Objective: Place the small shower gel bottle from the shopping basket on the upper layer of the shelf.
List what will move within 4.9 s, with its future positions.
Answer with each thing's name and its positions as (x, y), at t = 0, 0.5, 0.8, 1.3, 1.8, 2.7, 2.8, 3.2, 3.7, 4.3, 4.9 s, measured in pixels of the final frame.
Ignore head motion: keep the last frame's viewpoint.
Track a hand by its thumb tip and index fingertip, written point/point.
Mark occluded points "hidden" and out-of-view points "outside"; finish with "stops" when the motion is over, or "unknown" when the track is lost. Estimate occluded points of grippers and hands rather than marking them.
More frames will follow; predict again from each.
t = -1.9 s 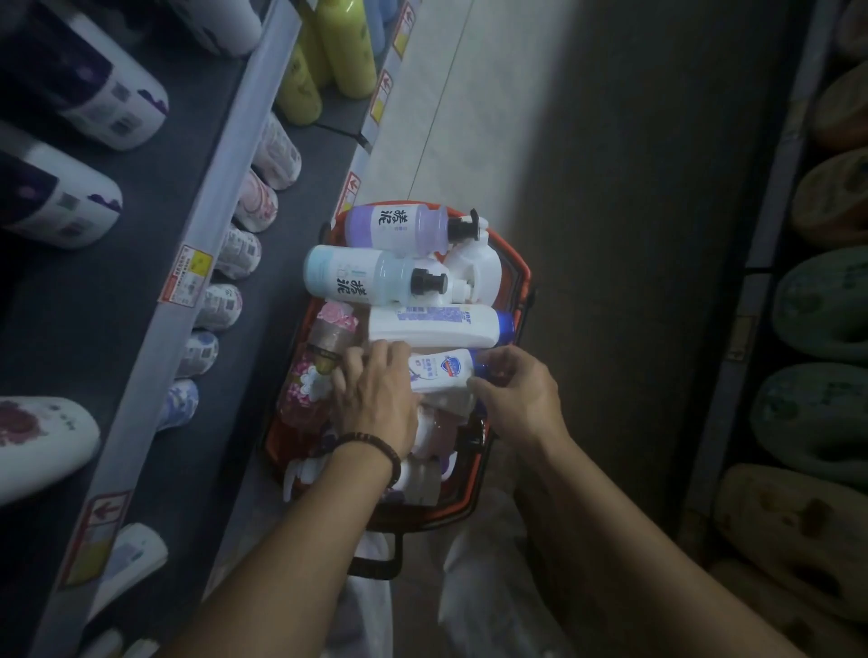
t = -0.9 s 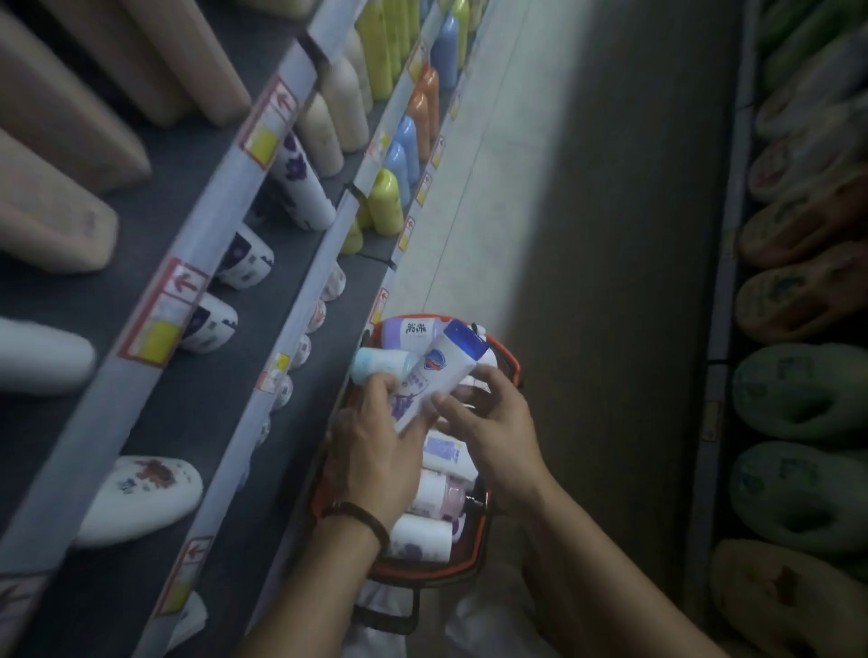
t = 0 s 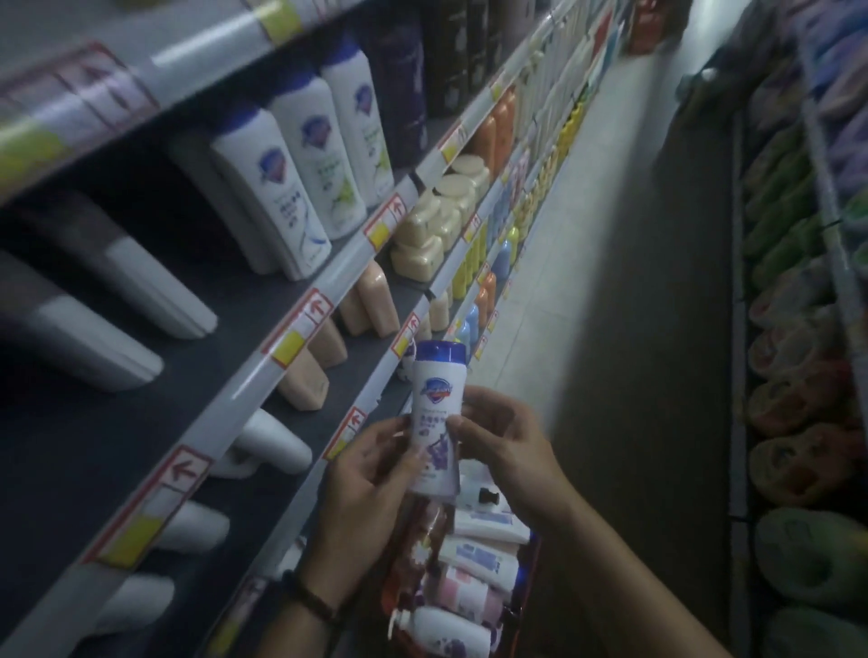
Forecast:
small white shower gel bottle with blue cap: (437, 418) (268, 328) outside hidden hidden hidden hidden hidden hidden hidden hidden
left hand: (426, 456)/(417, 423) (245, 405)/(221, 334) outside unknown
right hand: (455, 419)/(446, 399) (289, 324)/(282, 280) outside unknown

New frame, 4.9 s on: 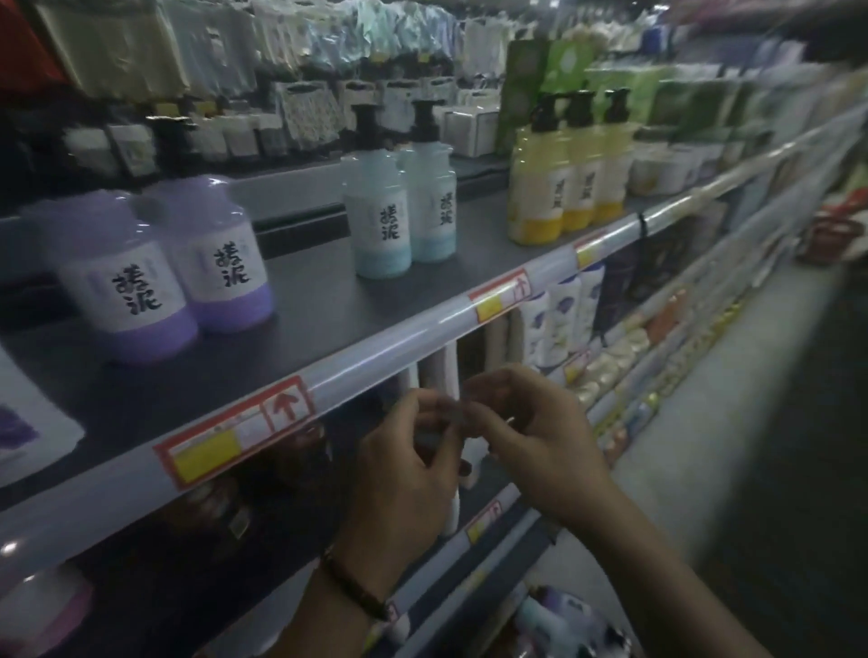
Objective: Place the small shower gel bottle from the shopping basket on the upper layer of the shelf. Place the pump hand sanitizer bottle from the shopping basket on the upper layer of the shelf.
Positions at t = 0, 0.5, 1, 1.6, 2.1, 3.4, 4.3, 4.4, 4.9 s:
light blue pump bottle: (545, 630) (545, 630) (545, 630) (545, 630) (545, 630) (556, 636) (593, 611) (596, 595) (627, 539)
left hand: (466, 422)/(463, 408) (559, 486)/(557, 477) (583, 547)/(585, 541) (580, 629)/(582, 618) (569, 657)/(571, 639) (560, 654)/(570, 625) (606, 632)/(599, 587) (611, 615)/(605, 572) (643, 532)/(634, 508)
right hand: (470, 402)/(466, 390) (593, 488)/(593, 473) (649, 580)/(646, 567) outside/(647, 654) outside outside (602, 656)/(619, 630) (609, 643)/(626, 609) (638, 593)/(650, 537)

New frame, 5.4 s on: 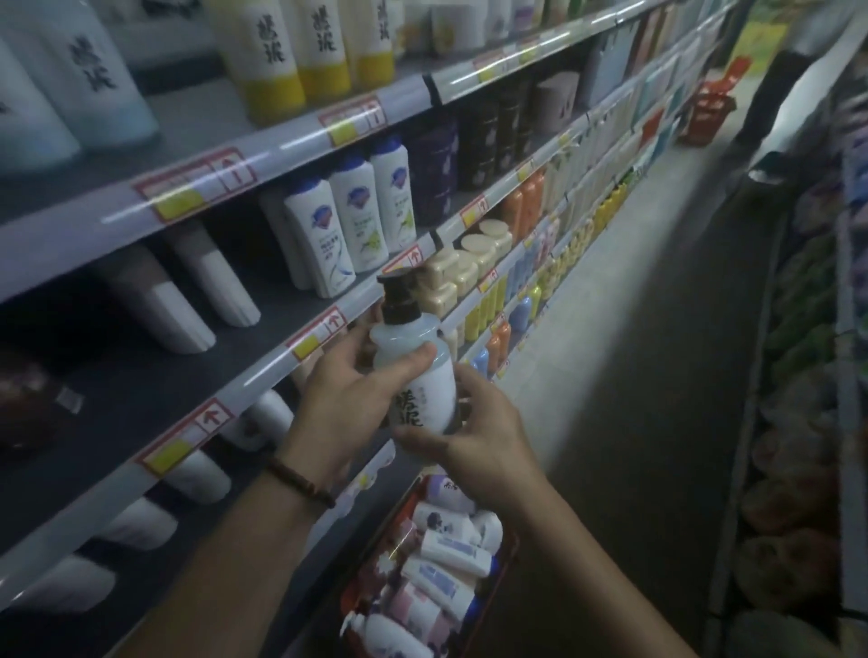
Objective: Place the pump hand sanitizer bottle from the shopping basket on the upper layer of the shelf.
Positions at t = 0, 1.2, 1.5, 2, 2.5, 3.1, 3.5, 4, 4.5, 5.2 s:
light blue pump bottle: (412, 370) (197, 192) (140, 121) (34, 28) (51, 63) (67, 90) (68, 92) (72, 97) (74, 90) (79, 103)
left hand: (432, 346)/(419, 328) (193, 223)/(124, 138) (110, 115)/(40, 38) outside (10, 65)/outside (40, 104)/outside (60, 135)/outside (49, 132)/outside (16, 100)/outside (222, 241)/(207, 210)
right hand: (399, 431)/(428, 373) (183, 251)/(173, 175) (137, 177)/(119, 96) (30, 62)/outside (37, 90)/(14, 21) (53, 113)/(45, 42) (78, 136)/(64, 46) (82, 131)/(64, 43) (67, 94)/(88, 33) (250, 228)/(246, 205)

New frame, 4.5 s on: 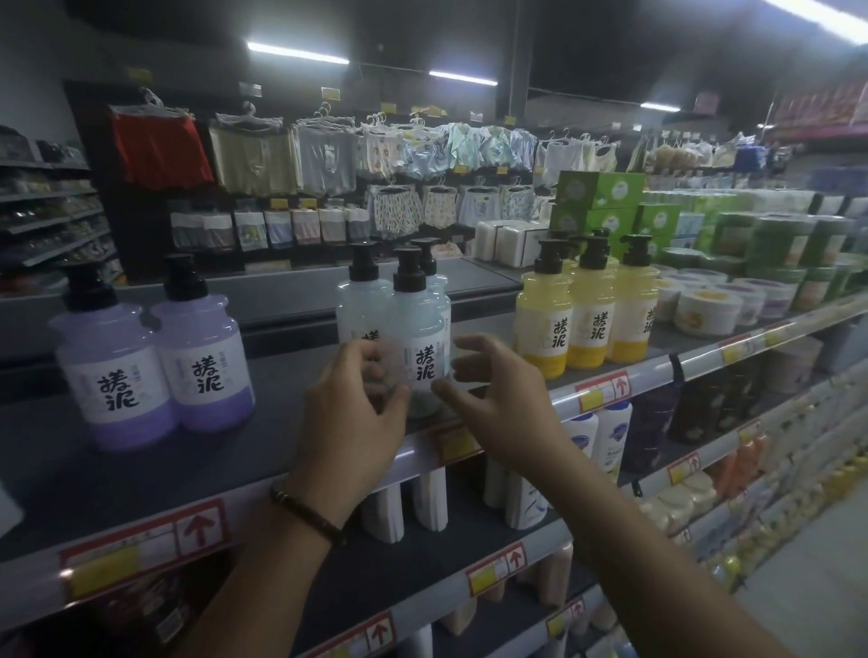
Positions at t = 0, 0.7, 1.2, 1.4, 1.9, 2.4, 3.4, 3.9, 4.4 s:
left hand: (407, 381)/(386, 349) (493, 511)/(494, 486) outside/(574, 653) outside outside outside outside outside outside
right hand: (435, 379)/(457, 336) (517, 503)/(520, 482) outside outside outside outside outside outside outside

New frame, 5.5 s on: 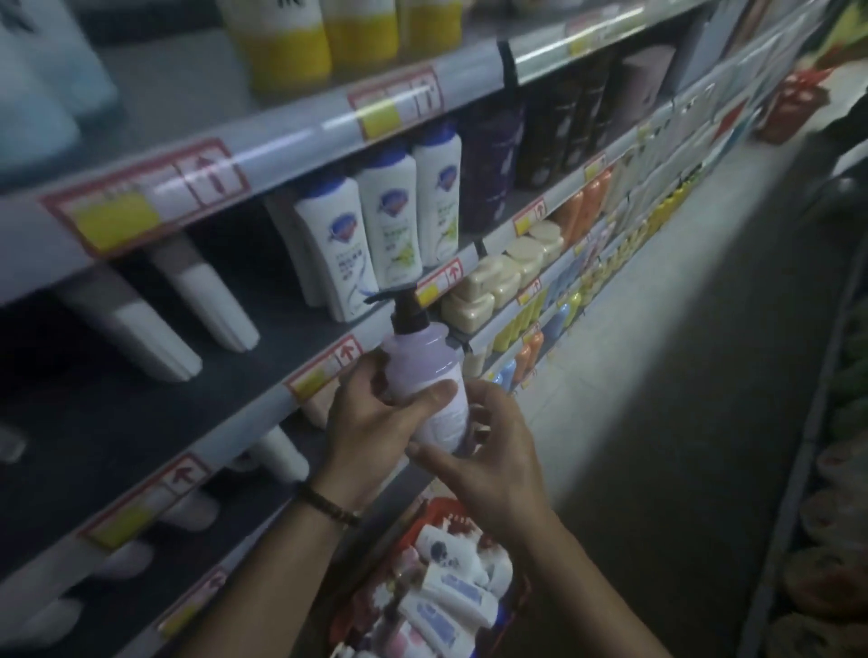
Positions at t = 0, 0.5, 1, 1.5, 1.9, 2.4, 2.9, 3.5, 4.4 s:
purple pump bottle: (426, 380) (337, 290) outside hidden hidden hidden hidden hidden hidden
left hand: (456, 386)/(423, 351) (370, 305)/(326, 243) outside unknown
right hand: (409, 444)/(449, 385) (332, 372)/(373, 306) (23, 286)/(65, 161) unknown

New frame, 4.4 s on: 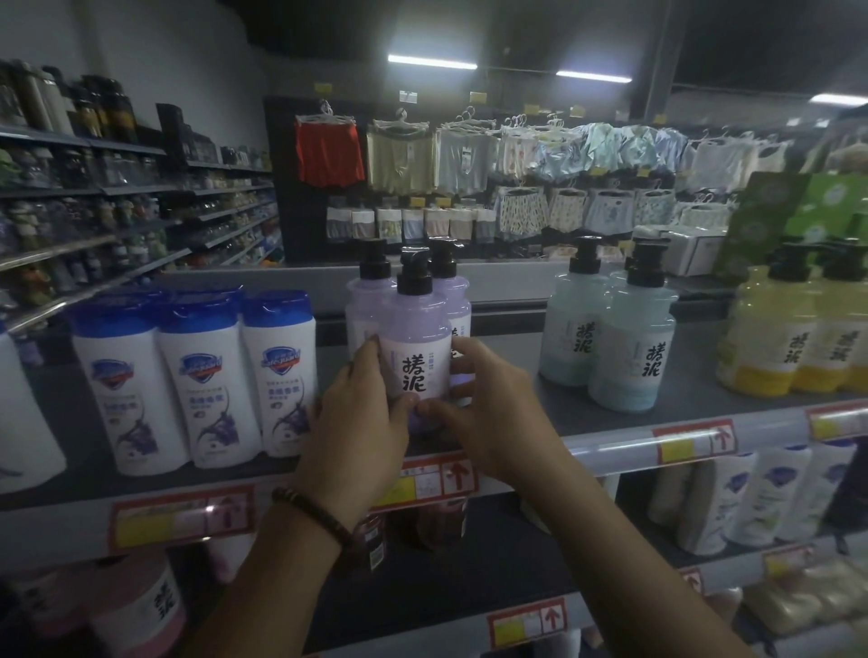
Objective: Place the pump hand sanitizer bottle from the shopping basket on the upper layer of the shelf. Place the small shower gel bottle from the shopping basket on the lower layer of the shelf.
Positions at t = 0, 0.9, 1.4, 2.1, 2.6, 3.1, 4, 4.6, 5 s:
pink pump bottle: (136, 604) (136, 604) (136, 604) (136, 604) (136, 604) (136, 604) (132, 598) (116, 604) (105, 604)
left hand: (412, 391)/(388, 331) (436, 449)/(428, 419) (428, 617)/(426, 590) outside outside outside outside/(76, 600) outside/(66, 601) outside/(52, 596)
right hand: (426, 405)/(436, 356) (503, 421)/(506, 404) (516, 541)/(513, 522) outside outside outside (142, 633)/(166, 571) outside/(118, 610) outside/(120, 630)

